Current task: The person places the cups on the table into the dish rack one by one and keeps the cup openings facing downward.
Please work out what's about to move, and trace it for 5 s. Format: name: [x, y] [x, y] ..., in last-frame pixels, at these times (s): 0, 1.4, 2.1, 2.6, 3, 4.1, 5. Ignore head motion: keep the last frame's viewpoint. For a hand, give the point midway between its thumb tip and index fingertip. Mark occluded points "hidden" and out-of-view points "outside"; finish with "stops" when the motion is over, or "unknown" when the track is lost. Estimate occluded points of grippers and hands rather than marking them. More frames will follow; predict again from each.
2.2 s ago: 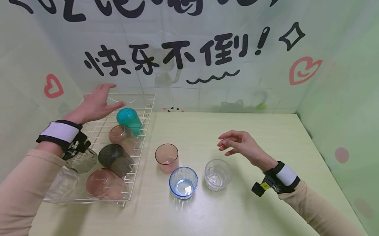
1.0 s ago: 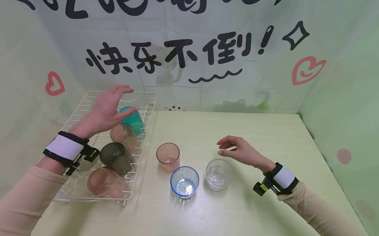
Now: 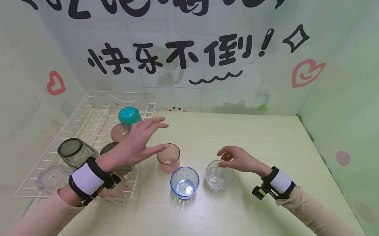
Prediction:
clear faceted cup: [219, 176] [220, 176] [221, 173] [220, 157] [216, 149] [206, 146] [204, 147]
left hand: [165, 136] [170, 147] [169, 147] [170, 147] [172, 146] [192, 146] [197, 147]
right hand: [215, 159] [219, 165] [221, 162] [222, 150] [218, 146] [204, 144] [198, 144]

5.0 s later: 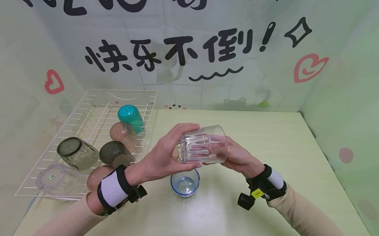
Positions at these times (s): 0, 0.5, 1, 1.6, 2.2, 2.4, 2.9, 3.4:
clear faceted cup: [203, 146] [201, 146] [197, 145] [171, 133] [123, 108] [112, 105] [86, 104] [82, 109]
left hand: [196, 147] [195, 147] [191, 146] [166, 135] [124, 111] [112, 108] [89, 103] [84, 108]
right hand: [198, 143] [196, 143] [196, 143] [200, 147] [203, 148] stops

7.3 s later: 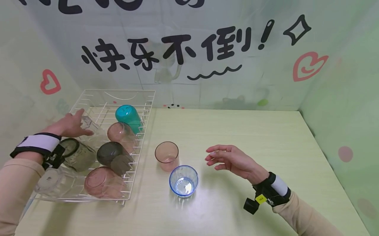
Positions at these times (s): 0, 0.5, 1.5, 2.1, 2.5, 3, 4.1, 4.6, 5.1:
clear faceted cup: [92, 130] [83, 132] stops
left hand: [88, 121] [84, 115] [105, 105] [130, 112] [148, 120] [157, 132] [169, 148] [175, 158] [175, 160]
right hand: [206, 152] [206, 153] [205, 153] [205, 149] [205, 147] [199, 151] [187, 168] [186, 170] [185, 172]

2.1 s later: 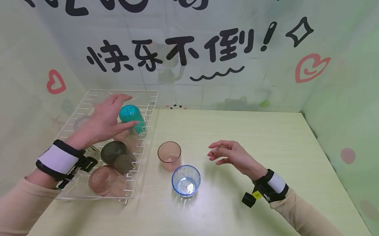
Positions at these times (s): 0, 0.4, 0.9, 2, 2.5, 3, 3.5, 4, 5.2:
blue-rimmed transparent cup: [186, 182] [186, 182] [186, 182] [186, 182] [186, 182] [186, 181] [185, 181] [188, 181] [190, 162]
left hand: [134, 112] [151, 120] [160, 132] [172, 148] [178, 158] [178, 159] stops
right hand: [208, 149] [207, 147] [201, 151] [189, 168] [188, 170] [187, 172] [189, 171] [190, 169] [191, 153]

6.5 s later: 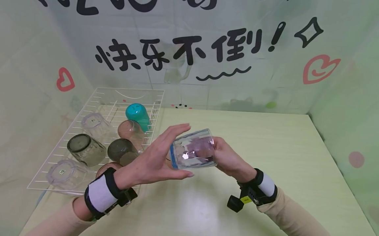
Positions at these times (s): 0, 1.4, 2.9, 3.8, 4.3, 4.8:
blue-rimmed transparent cup: [193, 150] [191, 148] [126, 116] [101, 97] [100, 96] [104, 98]
left hand: [188, 151] [191, 149] [127, 118] [101, 98] stops
right hand: [191, 147] [185, 145] [202, 146] [206, 147] [207, 149] [209, 149]

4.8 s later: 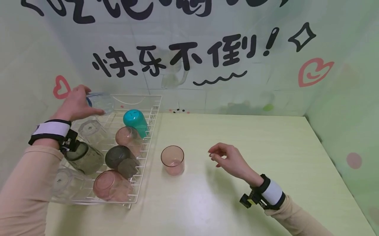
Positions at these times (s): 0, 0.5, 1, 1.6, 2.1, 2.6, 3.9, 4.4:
blue-rimmed transparent cup: [101, 104] [101, 108] [105, 110] [105, 113] [107, 115] stops
left hand: [99, 102] [101, 105] [103, 108] [104, 110] stops

